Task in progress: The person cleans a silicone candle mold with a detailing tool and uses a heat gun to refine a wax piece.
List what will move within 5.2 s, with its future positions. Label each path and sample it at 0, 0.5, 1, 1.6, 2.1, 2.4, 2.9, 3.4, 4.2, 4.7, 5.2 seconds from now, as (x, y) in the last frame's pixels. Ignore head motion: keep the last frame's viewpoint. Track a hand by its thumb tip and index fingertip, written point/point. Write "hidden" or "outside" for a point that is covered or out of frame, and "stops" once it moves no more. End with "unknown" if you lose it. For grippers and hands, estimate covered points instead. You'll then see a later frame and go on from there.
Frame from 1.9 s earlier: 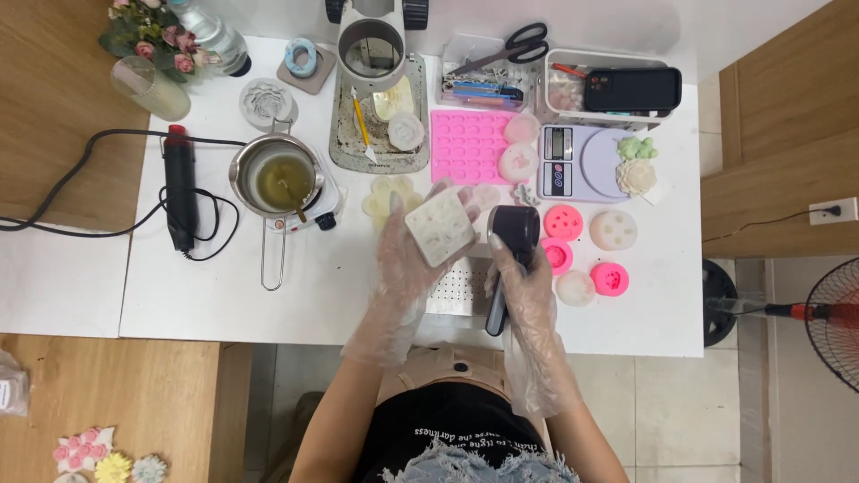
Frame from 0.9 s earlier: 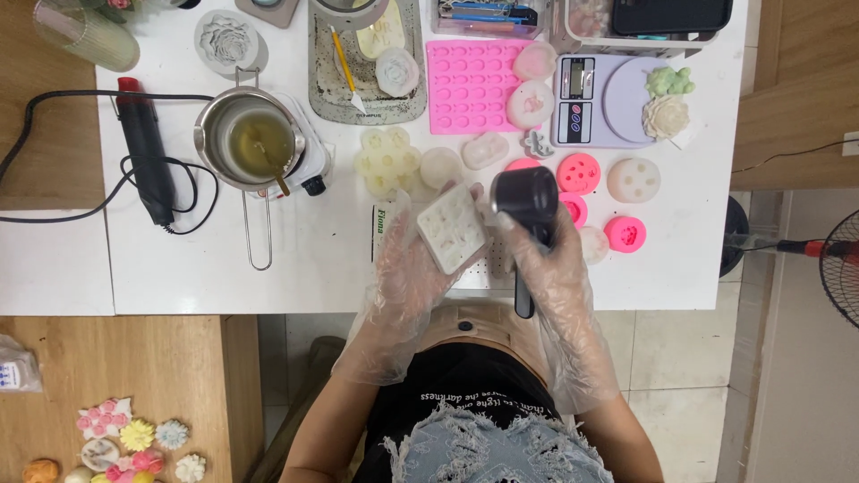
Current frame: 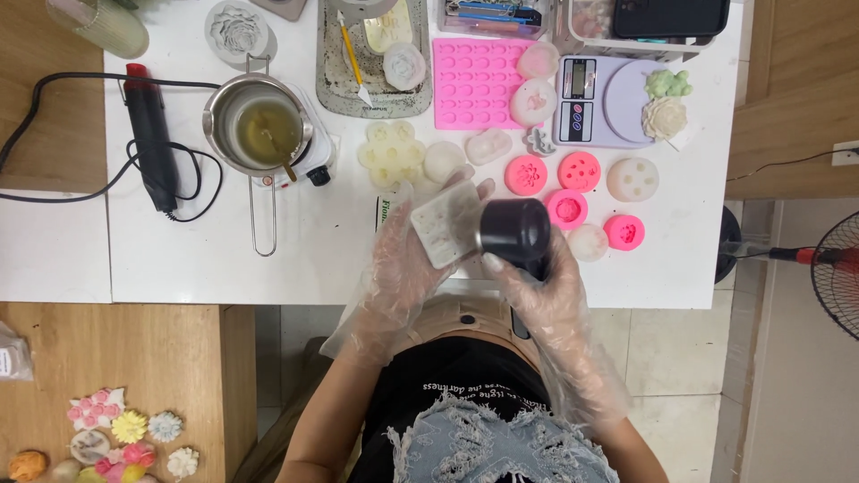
white square silicone mold: (448, 225) (453, 224) (457, 208) (463, 212) (463, 210) (473, 210) (450, 218) (441, 216) (456, 245) (459, 259) (448, 237)
dark handheld blower with round head: (517, 241) (509, 234) (478, 239) (518, 226) (533, 234) (486, 267) (492, 243) (509, 231) (535, 239) (518, 280) (487, 278)
left hand: (400, 196)/(464, 174) (417, 199)/(463, 175) (425, 205)/(468, 176) (426, 196)/(468, 165) (422, 192)/(467, 160) (426, 195)/(469, 161) (412, 201)/(455, 173) (398, 199)/(439, 167) (411, 241)/(443, 195) (412, 251)/(449, 211) (399, 229)/(442, 191)
right hand: (492, 258)/(511, 227) (478, 252)/(501, 228) (461, 257)/(486, 229) (489, 242)/(514, 216) (501, 251)/(526, 229) (468, 285)/(499, 259) (477, 263)/(491, 235) (489, 239)/(498, 227) (508, 249)/(514, 227) (504, 296)/(512, 270) (480, 295)/(500, 264)

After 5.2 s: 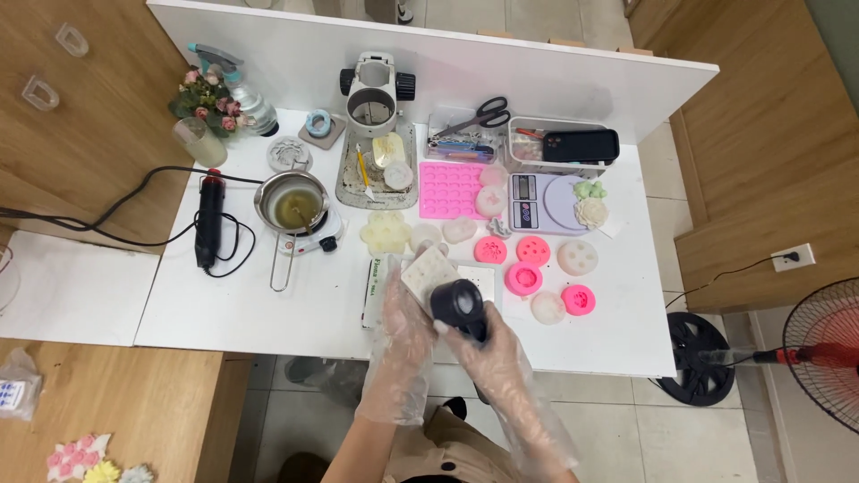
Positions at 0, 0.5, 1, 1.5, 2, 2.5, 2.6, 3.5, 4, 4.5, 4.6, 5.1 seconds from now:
white square silicone mold: (429, 278) (439, 280) (444, 280) (445, 272) (444, 269) (439, 263) (442, 262) (452, 263) (438, 259) (453, 259) (457, 268) (452, 263)
dark handheld blower with round head: (460, 310) (483, 296) (501, 279) (491, 264) (479, 267) (476, 260) (505, 252) (504, 259) (477, 270) (474, 278) (495, 263) (479, 272)
left hand: (393, 267)/(426, 245) (405, 259)/(440, 241) (410, 259)/(444, 242) (414, 255)/(446, 236) (419, 250)/(450, 233) (409, 243)/(443, 227) (410, 245)/(443, 227) (416, 242)/(454, 226) (410, 237)/(449, 222) (428, 243)/(464, 234) stops
right hand: (453, 320)/(471, 302) (466, 304)/(483, 290) (472, 289)/(489, 275) (459, 271)/(477, 256) (464, 280)/(481, 262) (465, 270)/(484, 249) (478, 262)/(491, 249) (473, 267)/(487, 257) (457, 284)/(473, 271) (460, 287)/(481, 267) (470, 275)/(489, 258) (466, 284)/(487, 267)

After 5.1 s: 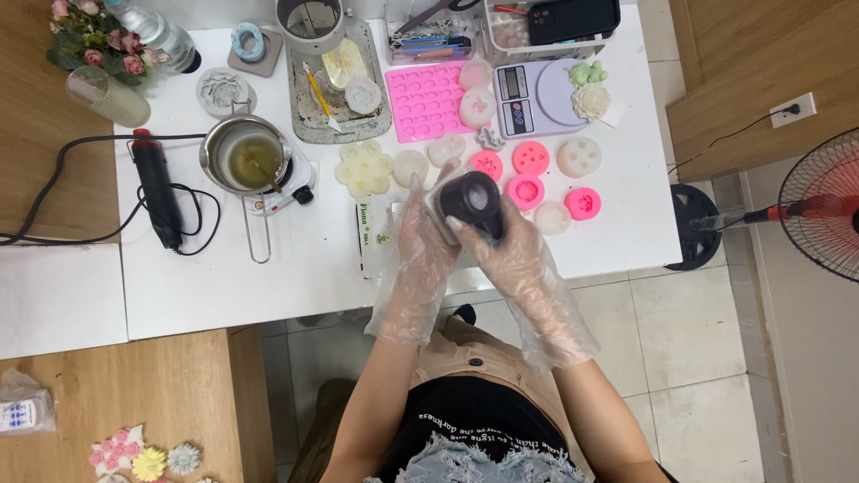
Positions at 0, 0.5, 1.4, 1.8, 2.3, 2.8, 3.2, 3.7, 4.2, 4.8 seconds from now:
dark handheld blower with round head: (474, 207) (476, 207) (474, 229) (498, 203) (465, 218) (494, 192) (455, 221) (516, 207) (505, 226) (494, 239)
left hand: (413, 182)/(455, 162) (411, 183)/(455, 164) (408, 192)/(439, 169) (407, 199)/(440, 174) (413, 202)/(443, 175) (403, 199)/(435, 169) (407, 199)/(438, 170) stops
right hand: (462, 223)/(482, 199) (461, 219)/(480, 193) (466, 238)/(481, 217) (476, 218)/(488, 195) (454, 233)/(472, 207) (472, 211)/(487, 187) (444, 237)/(468, 213) (487, 218)/(500, 204) (485, 242)/(504, 227) (477, 254)/(491, 232)

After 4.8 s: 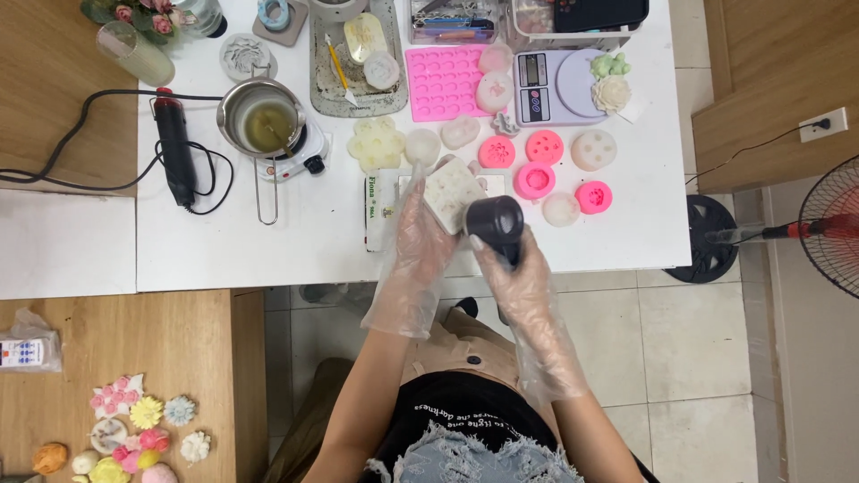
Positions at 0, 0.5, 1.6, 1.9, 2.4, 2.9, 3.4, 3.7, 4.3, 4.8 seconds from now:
white square silicone mold: (454, 196) (460, 194) (454, 198) (459, 193) (463, 196) (447, 196) (445, 195) (434, 199) (450, 203) (445, 208)
dark handheld blower with round head: (497, 228) (500, 243) (507, 204) (465, 236) (469, 242) (464, 241) (459, 234) (479, 214) (500, 231) (495, 224)
left hand: (416, 175)/(448, 157) (425, 174)/(457, 152) (413, 178)/(456, 153) (420, 183)/(461, 160) (421, 184)/(462, 161) (404, 179)/(447, 156) (405, 183)/(445, 158) (397, 182)/(439, 159) (409, 182)/(455, 161) (399, 185)/(449, 164)
right hand: (478, 242)/(495, 222) (477, 255)/(497, 237) (486, 224)/(511, 202) (449, 255)/(483, 234) (450, 259)/(484, 242) (446, 258)/(476, 239) (443, 249)/(474, 232) (458, 235)/(485, 219) (474, 248)/(504, 235) (473, 243)/(500, 226)

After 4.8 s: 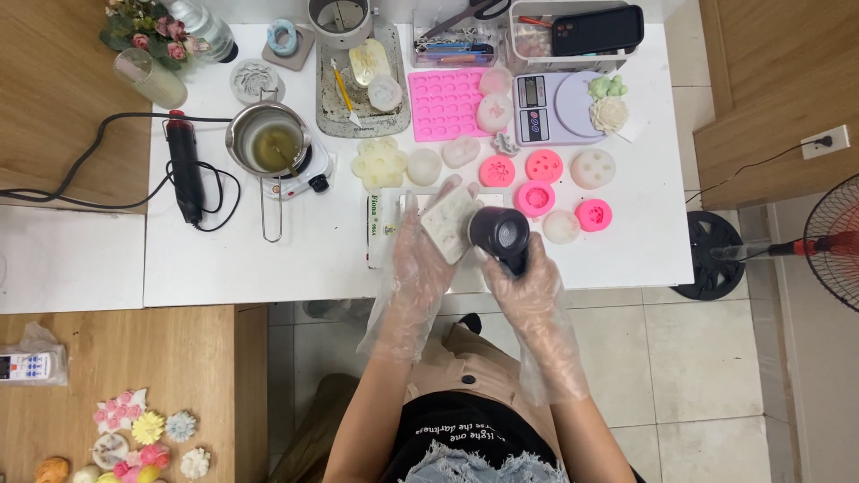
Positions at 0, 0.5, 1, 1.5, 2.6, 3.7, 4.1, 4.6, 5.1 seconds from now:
white square silicone mold: (451, 223) (452, 228) (449, 222) (446, 213) (447, 216) (451, 207) (444, 220) (426, 228) (419, 226)
dark handheld blower with round head: (501, 239) (496, 237) (503, 251) (485, 245) (502, 235) (466, 235) (499, 228) (478, 250) (449, 244)
left hand: (407, 200)/(456, 179) (407, 204)/(458, 186) (406, 200)/(452, 177) (414, 201)/(447, 171) (417, 200)/(448, 172) (416, 205)/(452, 177) (411, 208)/(445, 178) (387, 222)/(423, 185) (390, 229)/(423, 193)
right hand: (478, 257)/(505, 241) (475, 257)/(499, 239) (482, 264)/(502, 245) (471, 264)/(494, 233) (483, 253)/(504, 230) (449, 254)/(479, 237) (478, 249)/(504, 227) (460, 269)/(488, 248) (435, 268)/(459, 239)

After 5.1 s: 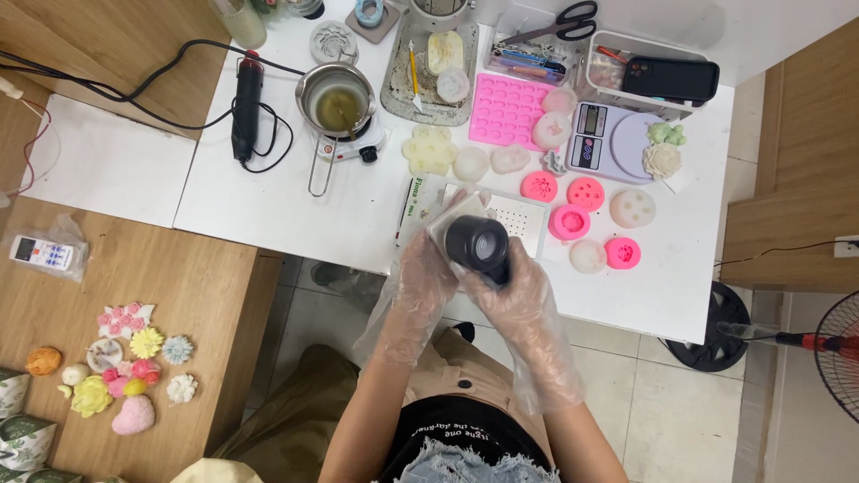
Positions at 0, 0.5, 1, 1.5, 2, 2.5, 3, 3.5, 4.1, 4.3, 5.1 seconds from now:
white square silicone mold: (454, 224) (462, 232) (467, 227) (465, 223) (449, 214) (467, 229) (490, 230) (506, 225) (497, 222) (499, 231) (487, 226)
dark handheld blower with round head: (479, 248) (504, 230) (518, 256) (482, 268) (472, 236) (519, 238) (536, 261) (530, 271) (570, 231) (547, 225) (550, 241)
left hand: (426, 219)/(465, 193) (437, 214)/(474, 192) (435, 208)/(474, 185) (434, 206)/(472, 184) (421, 203)/(461, 184) (440, 205)/(479, 186) (461, 208)/(507, 189) (470, 191)/(520, 185) (466, 192)/(508, 181) (473, 197)/(513, 190) (457, 201)/(494, 184)
right hand: (461, 269)/(490, 246) (481, 251)/(512, 236) (494, 272)/(520, 257) (463, 285)/(498, 274) (451, 256)/(480, 236) (497, 259)/(527, 242) (510, 271)/(540, 268) (508, 283)/(537, 272) (546, 247)/(567, 232) (525, 238)/(549, 215) (529, 256)/(553, 233)

